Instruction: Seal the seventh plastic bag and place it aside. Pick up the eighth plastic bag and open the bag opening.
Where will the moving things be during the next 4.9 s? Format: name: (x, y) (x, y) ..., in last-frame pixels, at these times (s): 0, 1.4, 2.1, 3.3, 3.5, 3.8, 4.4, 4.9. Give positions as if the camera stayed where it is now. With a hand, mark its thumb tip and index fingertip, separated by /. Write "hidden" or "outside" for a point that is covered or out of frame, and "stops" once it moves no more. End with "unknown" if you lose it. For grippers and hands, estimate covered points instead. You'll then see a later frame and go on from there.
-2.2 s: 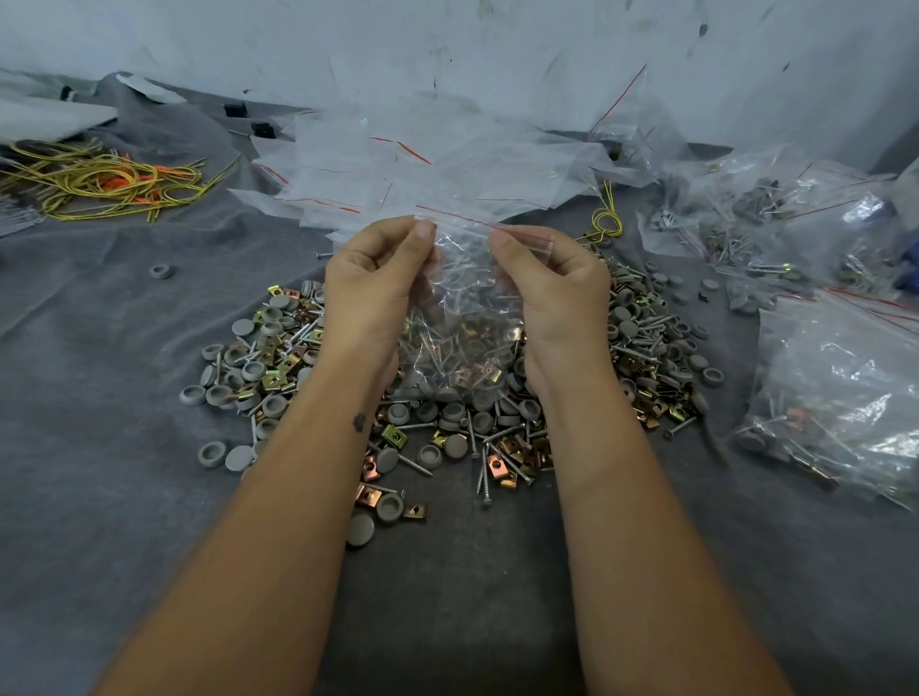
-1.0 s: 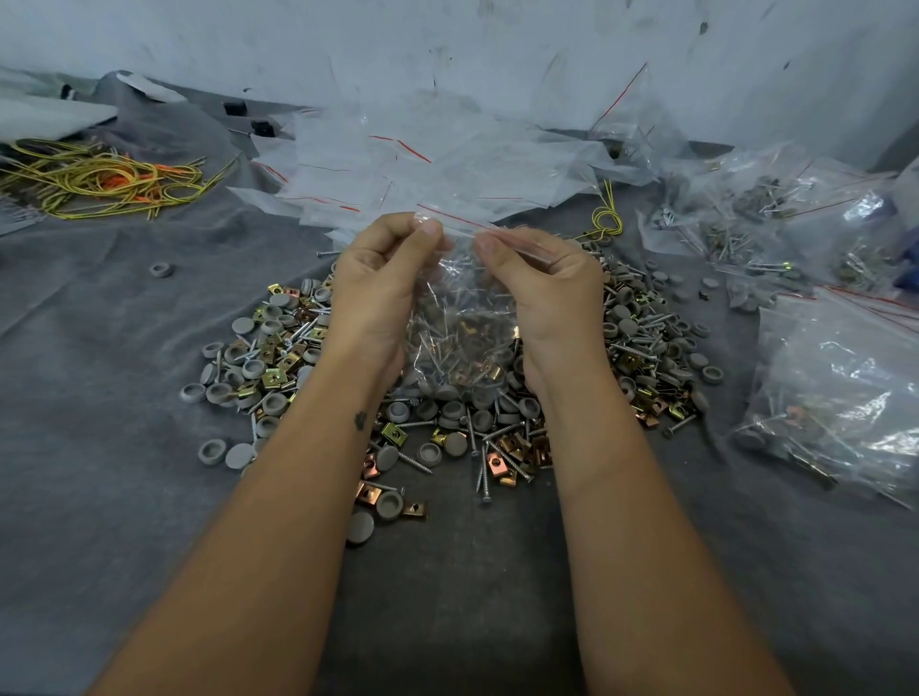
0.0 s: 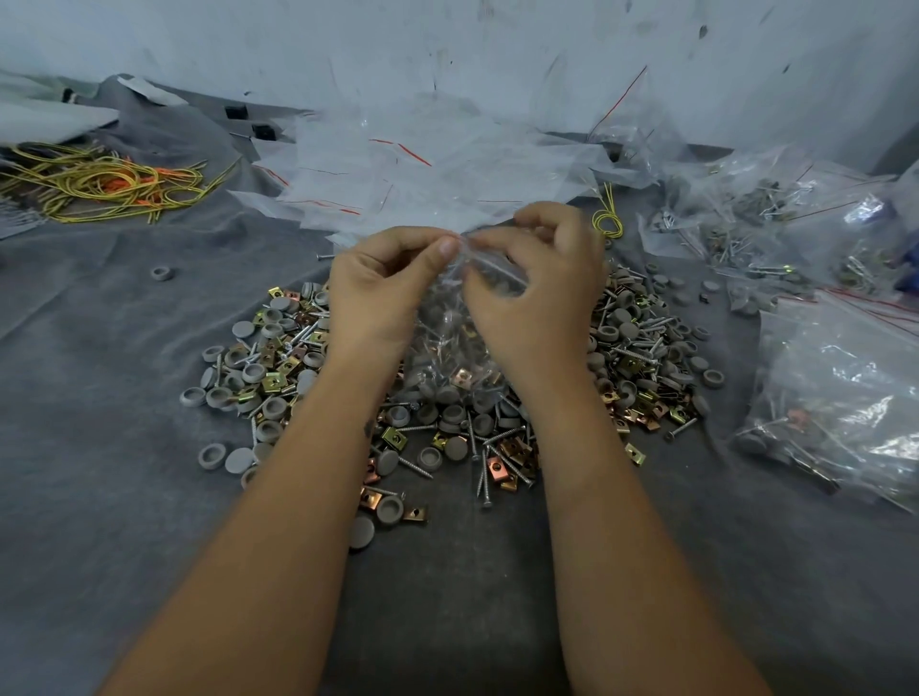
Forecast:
clear zip bag filled with hardware: (452, 323) (444, 315) (473, 220) (809, 353) stops
clear zip bag with red seal line: hidden hidden hidden hidden hidden (430, 218) (437, 210) (481, 271)
left hand: (453, 252)/(452, 240) (384, 225)/(389, 228) (470, 201)/(501, 209) (595, 278)/(700, 327) (535, 256)/(620, 368) (377, 207)/(403, 204) (410, 196)/(365, 199) (433, 245)/(446, 232)
right hand: (459, 259)/(470, 236) (496, 248)/(492, 238) (516, 234)/(504, 240) (526, 146)/(515, 111) (480, 145)/(456, 124) (423, 235)/(421, 241) (485, 180)/(481, 142) (556, 231)/(542, 193)

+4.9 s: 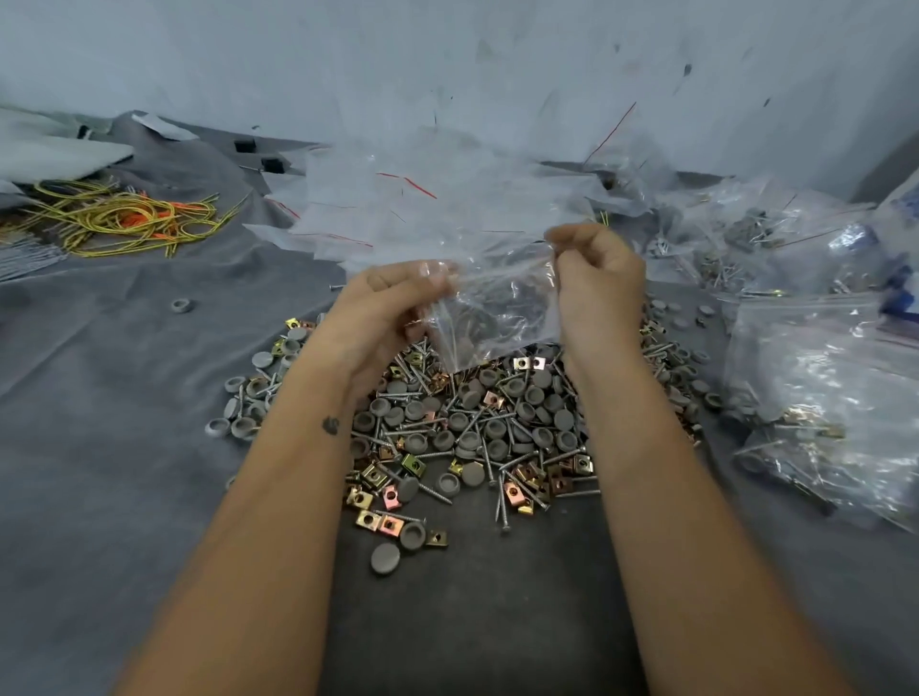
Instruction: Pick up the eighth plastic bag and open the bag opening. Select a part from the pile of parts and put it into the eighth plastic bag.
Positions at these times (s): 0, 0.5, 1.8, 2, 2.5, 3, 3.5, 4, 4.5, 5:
clear zip bag with red seal line: (492, 304) (437, 295) (453, 302) (463, 301) (462, 289) (435, 288) (436, 292) (443, 285) (439, 287) (426, 287)
small gray plastic cap: hidden hidden hidden hidden hidden hidden (473, 320) (457, 298) hidden hidden
left hand: (448, 282)/(460, 269) (436, 287)/(453, 263) (418, 303)/(462, 292) (438, 307)/(468, 307) (454, 287)/(458, 293) (418, 307)/(426, 293) (439, 306)/(443, 306) (444, 302)/(453, 305) (432, 287)/(435, 296) (412, 289)/(415, 295)
right hand: (562, 265)/(549, 231) (437, 287)/(447, 266) (464, 309)/(463, 301) (466, 308)/(467, 303) (490, 286)/(497, 287) (454, 338)/(460, 337) (472, 314)/(474, 311) (462, 305)/(458, 296) (473, 299)/(459, 271) (446, 334)/(453, 329)

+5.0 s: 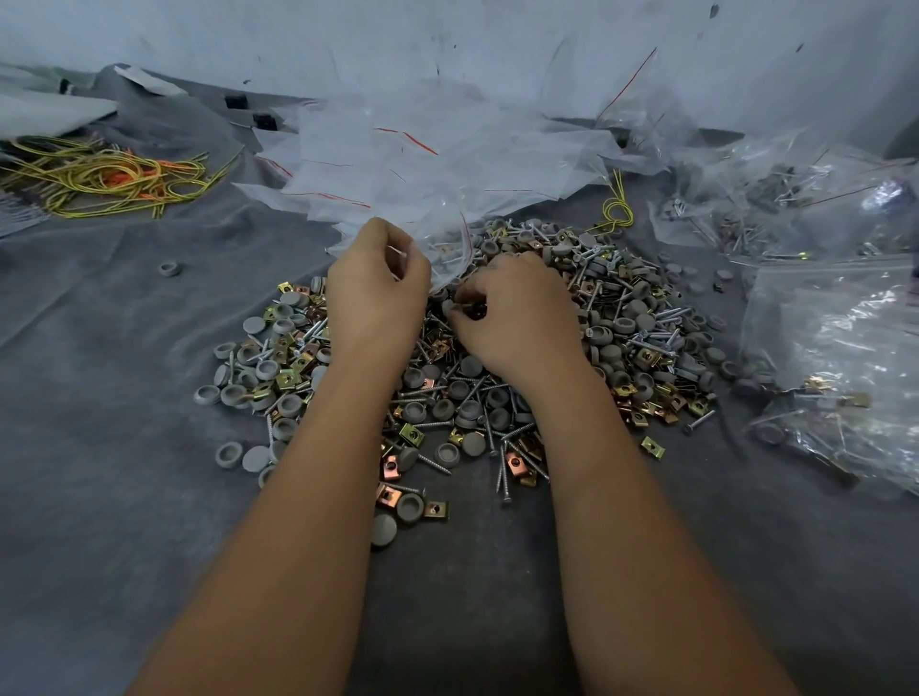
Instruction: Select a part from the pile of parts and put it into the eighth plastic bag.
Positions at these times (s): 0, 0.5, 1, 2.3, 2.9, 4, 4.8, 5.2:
clear zip bag with red seal line: (425, 247) (428, 247) (435, 247) (417, 239) (424, 244) (446, 239) (372, 211) (394, 223)
small gray plastic cap: (449, 307) (468, 285) hidden hidden hidden hidden hidden hidden
left hand: (410, 250)/(413, 255) (417, 252)/(417, 257) (432, 254)/(435, 260) (400, 241)/(401, 249) (406, 246)/(410, 250) (460, 260)/(467, 253) (347, 217)/(354, 204) (375, 240)/(387, 223)
right hand: (447, 298)/(455, 293) (462, 277)/(470, 275) (459, 266)/(460, 248) (470, 295)/(465, 291) (455, 297)/(464, 307) (472, 254)/(471, 259) (458, 292)/(445, 274) (441, 314)/(445, 264)

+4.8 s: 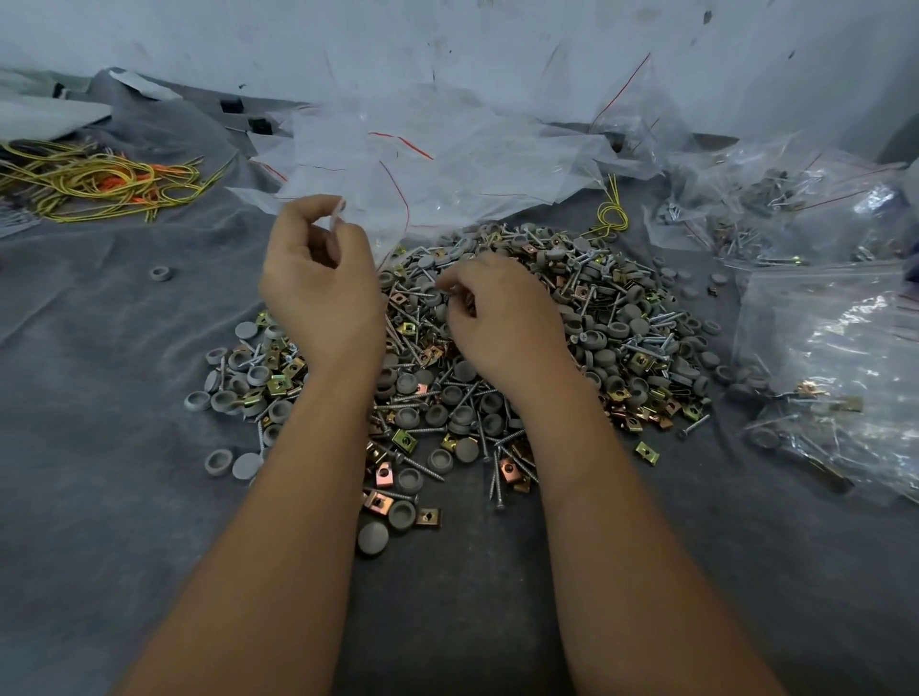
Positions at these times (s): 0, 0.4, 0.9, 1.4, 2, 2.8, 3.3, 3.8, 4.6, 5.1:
clear zip bag with red seal line: (365, 215) (387, 228) (389, 241) (404, 247) (426, 247) (406, 241) (412, 248) (415, 249) (428, 251) (432, 245)
small gray plastic cap: hidden hidden (450, 312) (449, 299) (448, 258) hidden hidden hidden hidden hidden
small gray plastic cap: hidden hidden hidden hidden hidden hidden hidden (447, 312) (454, 264) hidden
left hand: (339, 221)/(346, 209) (368, 245)/(380, 228) (386, 241)/(394, 239) (406, 249)/(409, 246) (430, 252)/(443, 248) (385, 237)/(401, 226) (400, 255)/(411, 242) (406, 263)/(419, 256) (430, 263)/(441, 261) (449, 265)/(461, 258)
right hand: (452, 296)/(439, 278) (435, 319)/(439, 268) (443, 314)/(446, 305) (446, 292)/(439, 287) (447, 267)/(448, 259) (486, 257)/(480, 240) (442, 312)/(441, 288) (452, 316)/(455, 311) (455, 271)/(458, 258) (464, 263)/(449, 247)

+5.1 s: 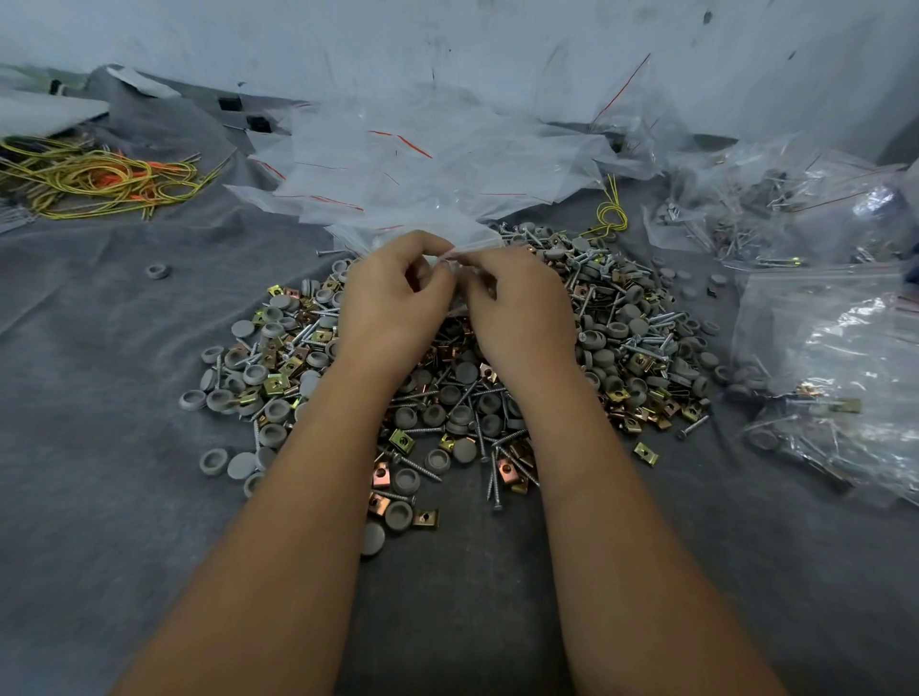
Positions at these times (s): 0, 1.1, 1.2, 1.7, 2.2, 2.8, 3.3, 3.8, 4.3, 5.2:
clear zip bag with red seal line: (431, 244) (400, 252) (396, 251) (394, 250) (399, 253) (410, 253) (391, 247) (394, 249) (398, 249) (425, 254)
copper-colored square clip nut: hidden hidden hidden hidden (464, 318) (475, 274) hidden hidden hidden hidden
brass square clip nut: hidden hidden hidden hidden hidden hidden hidden (431, 338) (467, 261) (443, 277)
left hand: (447, 264)/(460, 256) (389, 253)/(406, 248) (387, 245)/(402, 249) (386, 244)/(403, 258) (395, 244)/(405, 262) (407, 247)/(417, 249) (381, 242)/(396, 248) (387, 244)/(400, 254) (387, 247)/(403, 250) (417, 248)/(427, 257)
right hand: (462, 262)/(448, 246) (513, 268)/(500, 238) (510, 272)/(495, 237) (505, 291)/(473, 282) (458, 313)/(456, 304) (483, 267)/(472, 254) (420, 353)/(417, 344) (434, 333)/(423, 328) (469, 269)/(471, 250) (445, 273)/(441, 261)

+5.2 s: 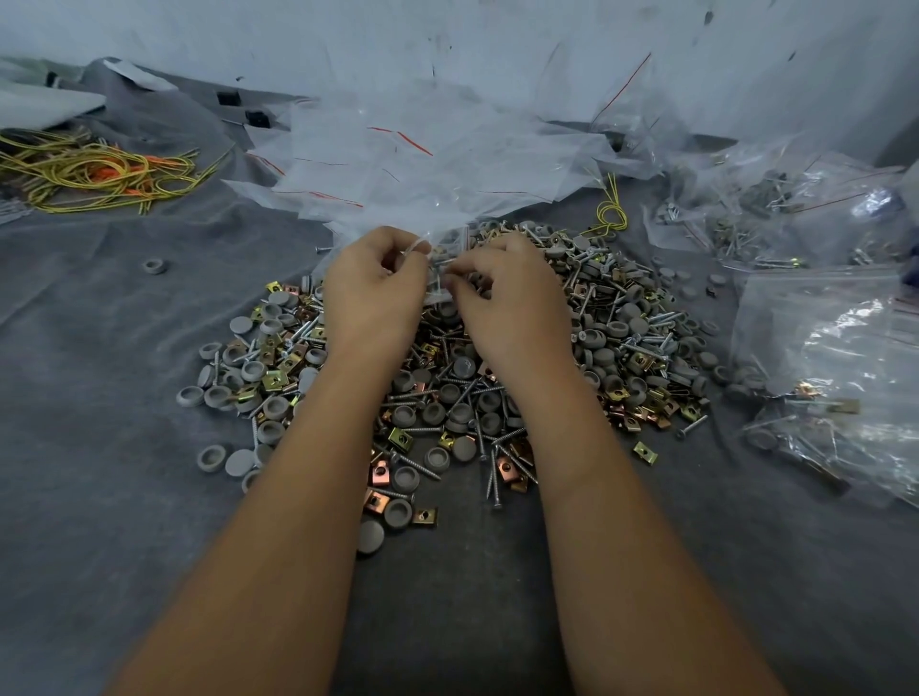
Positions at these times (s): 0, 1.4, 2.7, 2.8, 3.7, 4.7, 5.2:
clear zip bag with red seal line: (425, 251) (402, 247) (425, 254) (426, 255) (409, 248) (412, 250) (417, 248)
left hand: (417, 245)/(428, 255) (395, 240)/(408, 256) (427, 241)/(438, 253) (426, 241)/(439, 249) (402, 236)/(414, 251) (406, 236)/(415, 258) (409, 238)/(417, 261)
right hand: (445, 270)/(441, 258) (510, 288)/(503, 248) (458, 268)/(447, 243) (457, 274)/(439, 246) (504, 285)/(511, 247) (504, 301)/(495, 266) (519, 252)/(508, 201)

